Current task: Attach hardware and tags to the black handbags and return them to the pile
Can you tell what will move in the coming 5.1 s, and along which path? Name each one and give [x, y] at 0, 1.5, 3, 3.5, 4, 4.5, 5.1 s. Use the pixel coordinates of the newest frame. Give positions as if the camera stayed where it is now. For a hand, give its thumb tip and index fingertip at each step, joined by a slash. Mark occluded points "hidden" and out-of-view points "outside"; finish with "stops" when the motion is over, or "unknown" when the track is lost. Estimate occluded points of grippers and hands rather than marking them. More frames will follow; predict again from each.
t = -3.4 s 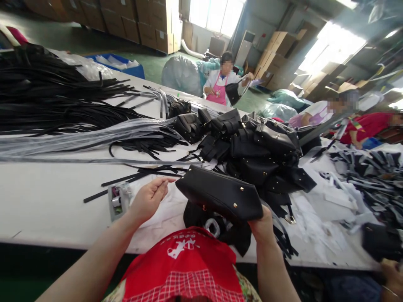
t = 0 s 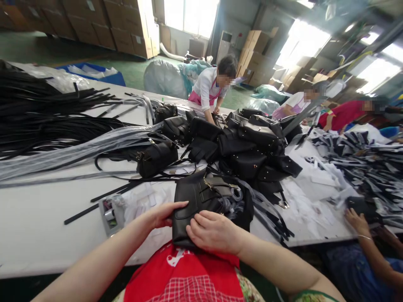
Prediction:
black handbag with gold studs and buckle: [200, 208] [218, 193] [197, 210] [202, 215] stops
left hand: [188, 202]/[183, 213] [174, 201]/[164, 211] [191, 222]/[188, 225] [189, 228]/[187, 231] [183, 224]/[183, 228] [189, 231]/[187, 232] [186, 233]/[184, 236]
right hand: [194, 236]/[189, 229] [228, 183]/[227, 185] [186, 240]/[191, 246] [187, 238]/[196, 245] [191, 236]/[195, 245] [185, 247]/[190, 255] [186, 241]/[190, 246]

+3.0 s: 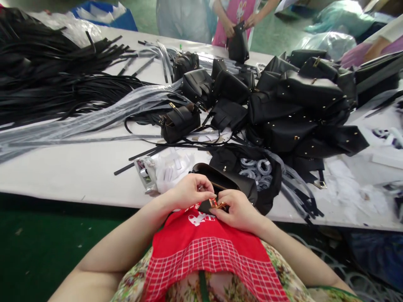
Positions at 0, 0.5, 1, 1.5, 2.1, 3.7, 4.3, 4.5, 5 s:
black handbag with gold studs and buckle: [224, 186] [229, 191] [228, 192] [227, 193] [227, 194] [238, 193] [229, 195] stops
left hand: [217, 198]/[213, 199] [215, 203]/[212, 204] [209, 200]/[208, 203] [215, 206]/[212, 205] [211, 208]/[209, 210] unknown
right hand: [211, 213]/[216, 218] [212, 211]/[220, 218] [217, 212]/[220, 218] [211, 220]/[215, 226] [212, 215]/[215, 218] [227, 203]/[221, 199] [221, 198]/[218, 201] [224, 195]/[218, 198] [225, 194]/[226, 201]

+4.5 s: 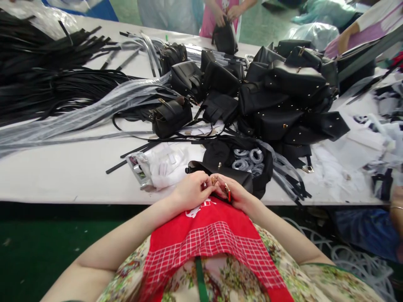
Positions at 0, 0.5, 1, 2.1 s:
left hand: [212, 188]/[209, 191] [214, 186]/[211, 189] [213, 187]/[212, 192] [186, 168]/[189, 173]
right hand: [217, 178]/[212, 182] [218, 178]/[219, 184] [218, 178]/[223, 186] [223, 176]/[225, 178]

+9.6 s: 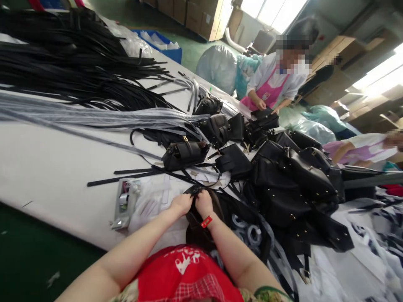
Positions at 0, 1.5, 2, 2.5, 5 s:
black handbag with gold studs and buckle: [203, 218] [192, 217] [195, 213] [201, 217] [244, 162]
left hand: [193, 196]/[191, 201] [181, 202]/[187, 199] unknown
right hand: [198, 197]/[194, 197] [187, 205]/[189, 203] [189, 210]/[191, 205] [194, 209]/[189, 201] [212, 206]/[210, 203]

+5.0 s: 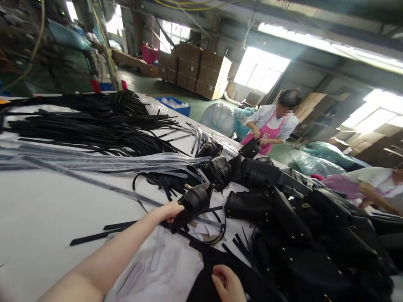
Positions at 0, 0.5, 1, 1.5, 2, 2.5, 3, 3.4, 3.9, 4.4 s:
right hand: [213, 278]/[211, 271] outside outside outside outside outside outside outside outside outside

